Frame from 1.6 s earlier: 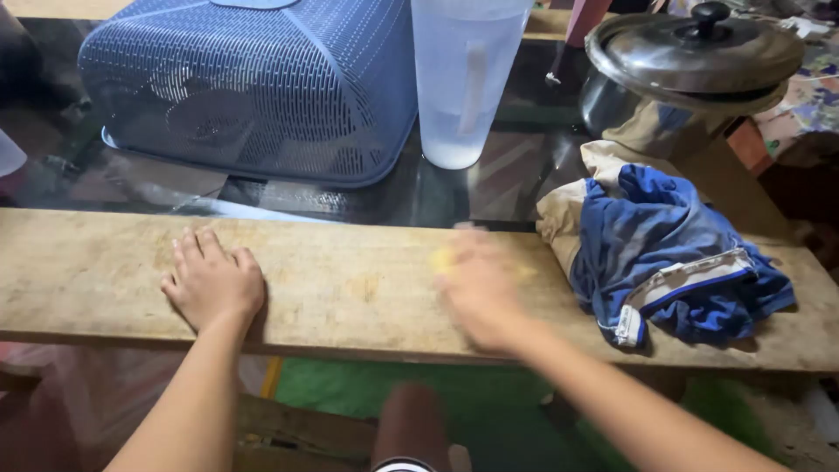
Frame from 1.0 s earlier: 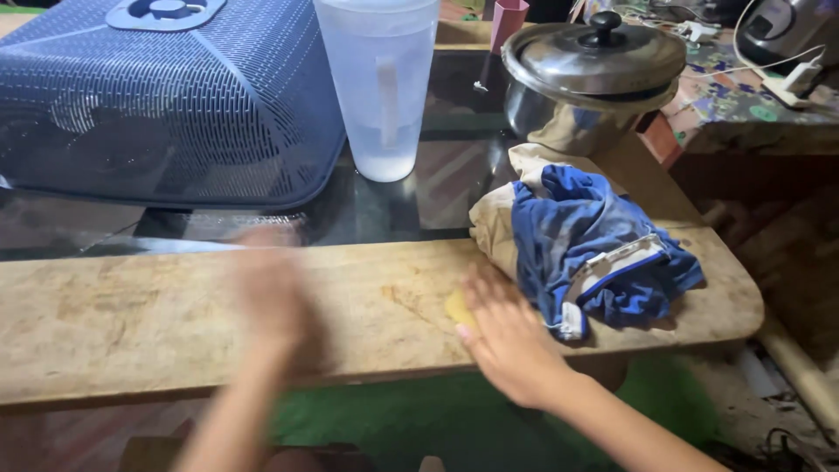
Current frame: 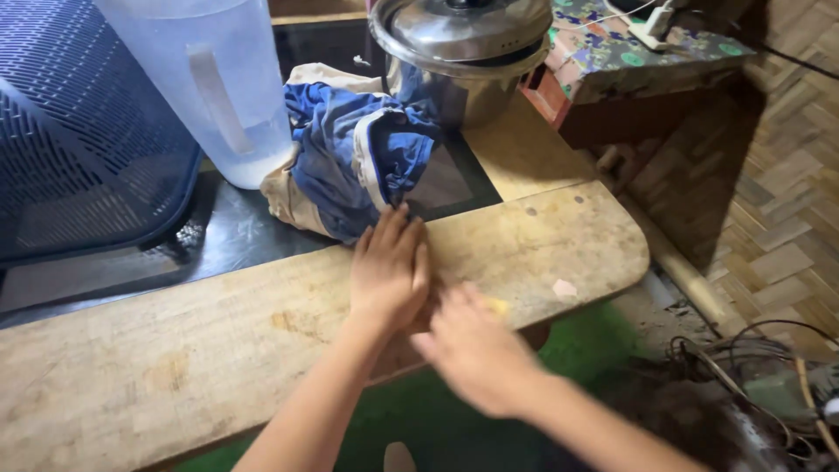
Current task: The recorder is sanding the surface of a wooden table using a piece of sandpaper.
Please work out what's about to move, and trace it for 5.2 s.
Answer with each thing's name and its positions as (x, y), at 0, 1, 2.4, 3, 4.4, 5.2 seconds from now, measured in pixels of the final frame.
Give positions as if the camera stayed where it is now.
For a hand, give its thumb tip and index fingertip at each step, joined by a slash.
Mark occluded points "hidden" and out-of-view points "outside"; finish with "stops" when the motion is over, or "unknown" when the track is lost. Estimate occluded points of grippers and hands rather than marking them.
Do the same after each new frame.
yellow sandpaper piece: (477, 312) (613, 209) (467, 300) (544, 281) (528, 320) (566, 225)
left hand: (421, 247)/(416, 218) (488, 318)/(491, 263) (387, 274)/(367, 238) (372, 273)/(340, 240) (367, 274)/(335, 243) (333, 332)/(319, 291)
right hand: (438, 336)/(443, 326) (597, 220)/(610, 189) (452, 324)/(450, 309) (546, 321)/(527, 286) (500, 374)/(484, 312) (543, 244)/(531, 226)

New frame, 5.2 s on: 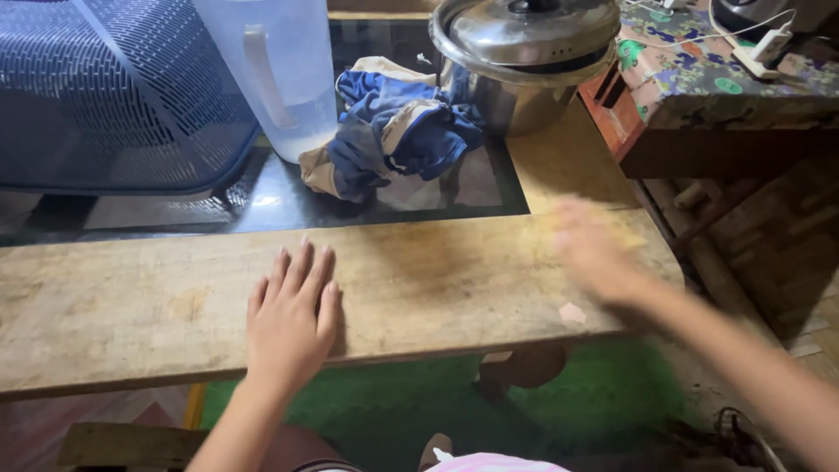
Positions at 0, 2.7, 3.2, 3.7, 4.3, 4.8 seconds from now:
yellow sandpaper piece: (587, 233) (575, 226) (578, 223) (533, 242) (613, 232) (526, 257)
left hand: (334, 288)/(330, 249) (362, 444)/(356, 439) (333, 392)/(326, 410) (484, 259)/(473, 222) (484, 258)/(470, 214) (497, 255)/(493, 214)
right hand: (559, 248)/(551, 230) (542, 256)/(545, 232) (560, 247)/(555, 228) (546, 286)/(537, 254) (604, 268)/(607, 243) (525, 298)/(524, 253)

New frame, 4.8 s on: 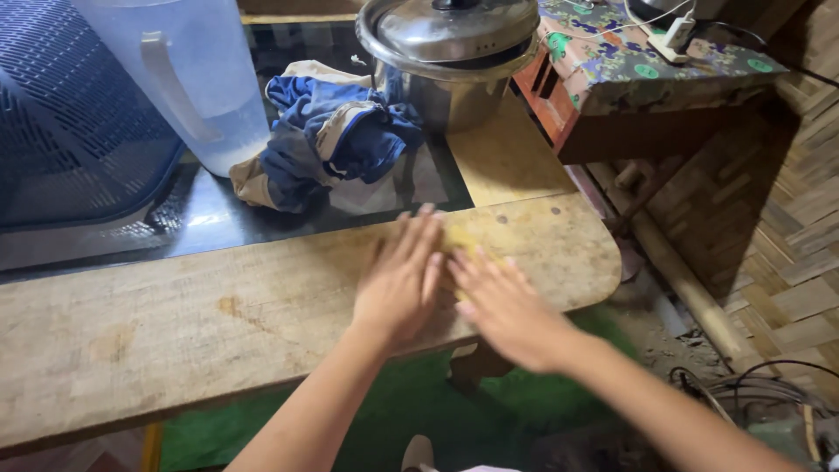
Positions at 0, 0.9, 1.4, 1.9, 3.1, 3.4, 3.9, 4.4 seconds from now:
yellow sandpaper piece: (469, 254) (528, 222) (530, 273) (512, 204) (490, 183) (546, 244) (464, 181) (546, 165)
left hand: (438, 256)/(432, 215) (539, 240)/(540, 213) (548, 310)/(560, 271) (536, 225)/(536, 191) (516, 211)/(503, 170) (557, 265)/(550, 218) (507, 194)/(488, 204) (582, 187)/(556, 165)
right hand: (471, 296)/(467, 251) (652, 264)/(641, 199) (622, 226)/(626, 216) (653, 278)/(642, 262) unknown

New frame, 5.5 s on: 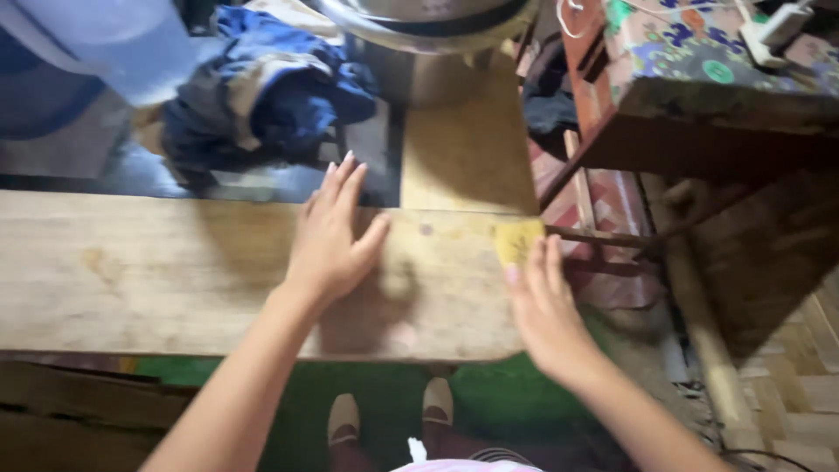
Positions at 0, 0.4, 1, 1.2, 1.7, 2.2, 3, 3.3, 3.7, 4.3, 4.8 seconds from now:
yellow sandpaper piece: (522, 245) (525, 151) (512, 191) (515, 168) (516, 210) (517, 258) (491, 237) (408, 210) (416, 342) (345, 355) (260, 366)
left hand: (391, 225)/(365, 168) (368, 217)/(353, 172) (360, 222)/(346, 174) (352, 217)/(343, 175) (346, 218)/(337, 178) (340, 217)/(332, 178) (317, 225)/(327, 184) (307, 214)/(314, 177) (278, 215)/(266, 176) (247, 214)/(251, 182) (251, 217)/(252, 183)
right hand: (511, 274)/(534, 239) (525, 177)/(523, 185) (500, 203)/(529, 172) (498, 181)/(515, 169) (519, 210)/(533, 225) (509, 277)/(543, 246) (482, 269)/(485, 230) (380, 236)/(403, 199) (413, 386)/(393, 320) (390, 388)/(323, 348) (287, 381)/(228, 337)

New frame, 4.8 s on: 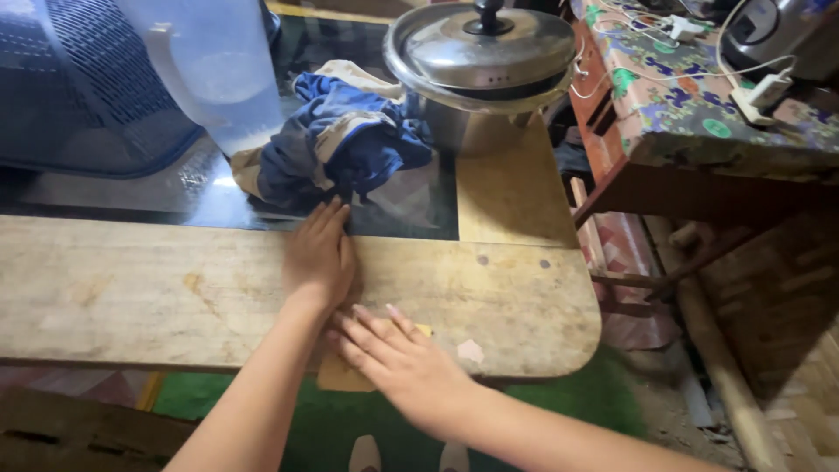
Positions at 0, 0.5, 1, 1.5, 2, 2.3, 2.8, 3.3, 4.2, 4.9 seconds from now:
yellow sandpaper piece: (367, 357) (602, 342) (514, 363) (394, 391) (562, 350) (412, 365) (553, 280) (564, 296) (570, 310) (487, 339)
left hand: (342, 236)/(343, 208) (350, 239)/(348, 207) (346, 238)/(348, 210) (354, 243)/(346, 204) (342, 264)/(336, 222) (341, 262)/(335, 223) (395, 263)/(365, 224) (432, 296)/(436, 248) (448, 303)/(430, 244) (358, 300)/(339, 253)
right hand: (387, 372)/(344, 330) (601, 342)/(599, 315) (582, 342)/(601, 314) (391, 426)/(362, 391) (527, 385)/(532, 330) (364, 413)/(391, 335) (518, 286)/(541, 249) (544, 314)/(567, 272) (555, 336)/(569, 282) (471, 357)/(465, 296)

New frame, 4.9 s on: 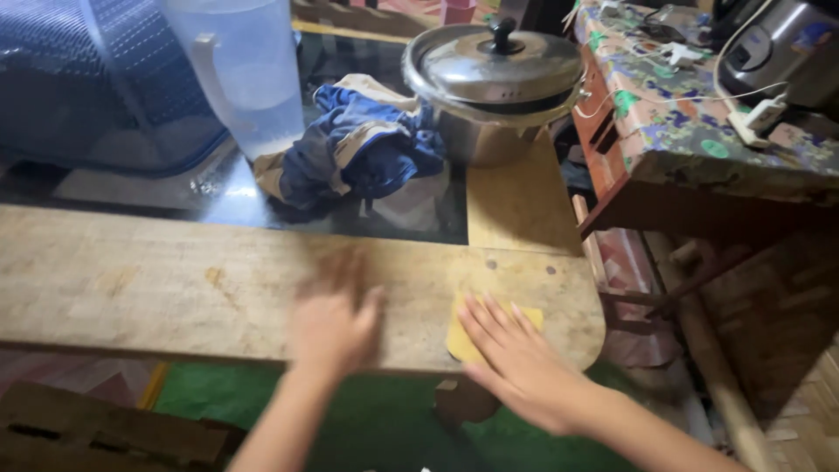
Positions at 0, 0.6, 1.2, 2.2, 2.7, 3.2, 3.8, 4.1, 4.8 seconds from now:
yellow sandpaper piece: (492, 330) (368, 294) (493, 254) (344, 266) (465, 274) (324, 256) (516, 254) (458, 307) (537, 326)
left hand: (371, 293)/(354, 247) (300, 442)/(269, 405) (257, 436)/(289, 440) (260, 268)/(226, 241) (271, 267)/(235, 237) (264, 266)/(240, 237) (405, 273)/(368, 228) (390, 266)/(376, 230) (483, 248)/(478, 215)
right hand: (477, 347)/(471, 290) (338, 328)/(359, 308) (457, 271)/(468, 258) (327, 298)/(340, 247) (449, 290)/(445, 256) (296, 279)/(309, 236) (498, 275)/(497, 260) (454, 317)/(452, 282) (509, 345)/(511, 297)

